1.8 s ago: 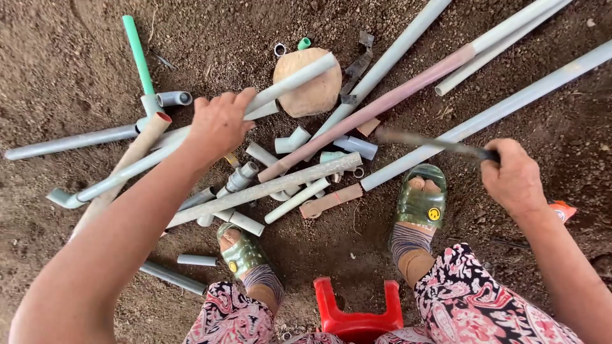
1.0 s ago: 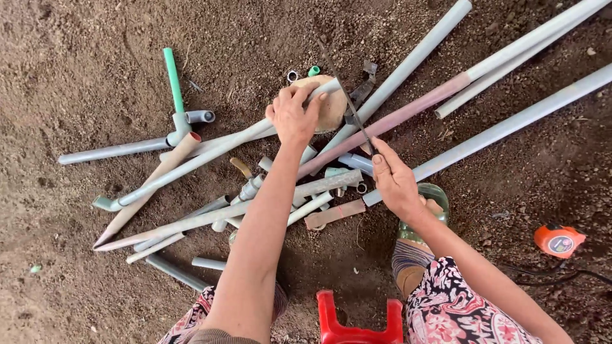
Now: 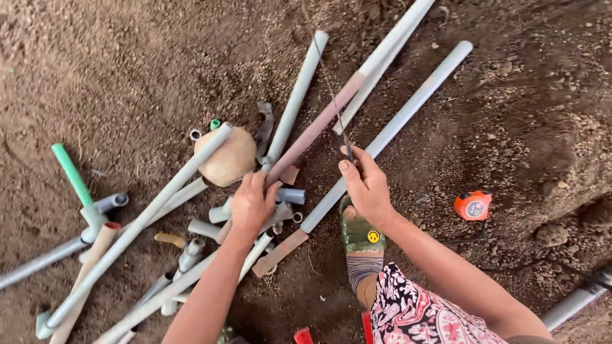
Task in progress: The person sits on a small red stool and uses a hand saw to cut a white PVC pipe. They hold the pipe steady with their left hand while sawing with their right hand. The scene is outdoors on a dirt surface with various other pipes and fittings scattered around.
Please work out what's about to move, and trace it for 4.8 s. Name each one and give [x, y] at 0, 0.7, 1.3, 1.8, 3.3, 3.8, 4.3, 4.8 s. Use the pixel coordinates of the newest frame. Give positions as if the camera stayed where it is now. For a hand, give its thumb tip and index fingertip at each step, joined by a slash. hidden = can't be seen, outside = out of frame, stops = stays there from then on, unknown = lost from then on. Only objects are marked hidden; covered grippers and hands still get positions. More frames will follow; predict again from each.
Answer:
hand saw with dark handle: [334, 99] [284, 153] [237, 169] [243, 169] [214, 148] stops
white PVC pipe with elbow: [137, 226] [134, 231] [133, 245] [131, 244] [134, 242] stops
long pink and white pipe: [337, 105] [360, 94] stops
left hand: [280, 186]/[266, 177] [209, 156]/[195, 145] [228, 158]/[213, 159] stops
right hand: [346, 161]/[344, 149] [311, 188]/[304, 167] [273, 202]/[264, 183] [281, 206]/[275, 190] [243, 178]/[240, 161] stops

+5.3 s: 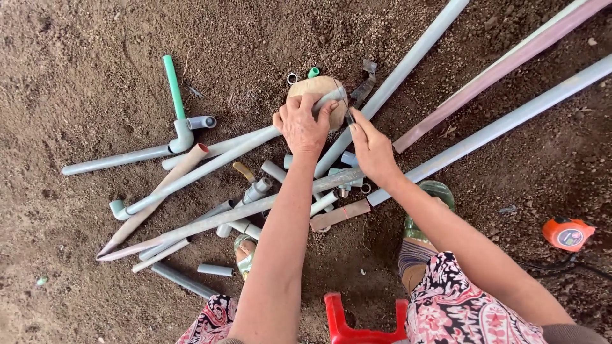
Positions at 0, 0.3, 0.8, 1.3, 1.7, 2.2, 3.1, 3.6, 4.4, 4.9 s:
hand saw with dark handle: [338, 88] [342, 99] [341, 97] [342, 96] [352, 116] [352, 116] [354, 119] [352, 120] [339, 90] [338, 91]
right hand: [354, 128]/[352, 109] [358, 135]/[358, 118] [357, 132]/[357, 115] [355, 133]/[354, 115] [368, 152]/[365, 135] [365, 151]/[364, 132] [368, 157]/[366, 135] [370, 156]/[366, 137] [355, 126]/[354, 107] [354, 125]/[353, 107]

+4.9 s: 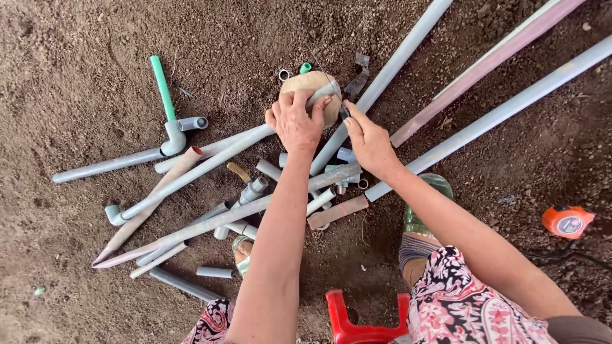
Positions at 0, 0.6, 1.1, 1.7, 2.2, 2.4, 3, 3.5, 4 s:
hand saw with dark handle: [332, 86] [341, 102] [342, 104] [347, 114] [346, 115] [332, 85] [332, 86] stops
right hand: [349, 120]/[348, 102] [360, 143]/[357, 125] [361, 146]/[357, 127] [365, 154]/[363, 135] [363, 150]/[360, 132] [348, 121]/[347, 103] [350, 122]/[347, 104] [349, 126]/[349, 107] [351, 128]/[349, 108]

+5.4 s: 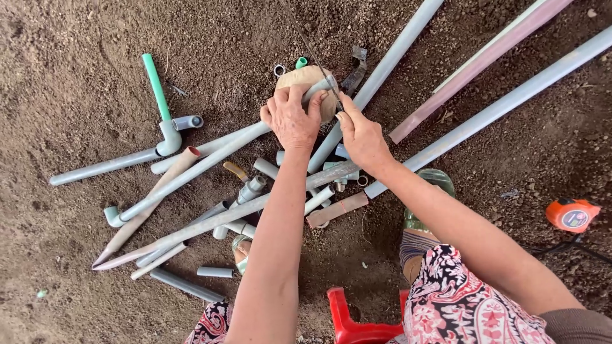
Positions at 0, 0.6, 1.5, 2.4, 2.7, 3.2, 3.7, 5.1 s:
hand saw with dark handle: [323, 74] [331, 87] [361, 78] [340, 101] [339, 100] [335, 94] [333, 90] [333, 88]
left hand: [324, 95]/[305, 92] [325, 95]/[306, 92] [327, 89]/[314, 86] stops
right hand: [342, 117]/[343, 94] [350, 123]/[347, 103] [379, 141]/[375, 125] [372, 149]/[368, 132] [371, 150]/[366, 133] [365, 148]/[361, 131] [360, 135]/[357, 117] [357, 133]/[356, 115]

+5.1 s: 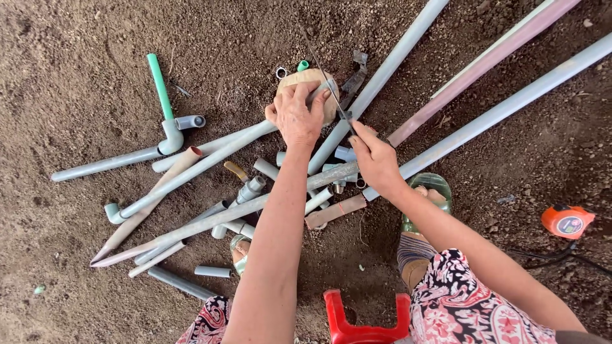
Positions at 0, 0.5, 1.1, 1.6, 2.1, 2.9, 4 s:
hand saw with dark handle: [332, 92] [329, 85] [326, 77] [322, 72] [321, 70] [323, 76] [320, 69]
right hand: [355, 136]/[354, 119] [352, 131]/[351, 112] [347, 123]/[346, 102] [344, 125]/[344, 104] [344, 121]/[344, 102] [347, 127]/[347, 107] [343, 119]/[343, 100]

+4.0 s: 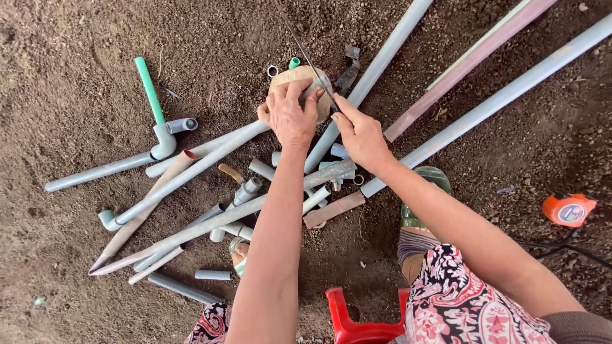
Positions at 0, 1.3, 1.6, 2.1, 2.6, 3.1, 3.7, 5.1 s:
hand saw with dark handle: [311, 65] [368, 88] [362, 78] outside hidden hidden [325, 185] [311, 101]
white PVC pipe with elbow: [217, 153] [212, 154] [204, 160] [175, 188] [152, 227] [152, 227] [152, 227] [153, 178]
left hand: [320, 89]/[307, 83] [320, 90]/[306, 88] [317, 92]/[306, 87] [296, 117]/[274, 95] [236, 168]/[209, 163] [224, 200]/[216, 193] [246, 166]/[237, 159] [293, 87]/[285, 76]
right hand: [337, 116]/[336, 96] [379, 132]/[383, 121] [384, 140]/[390, 122] outside unknown

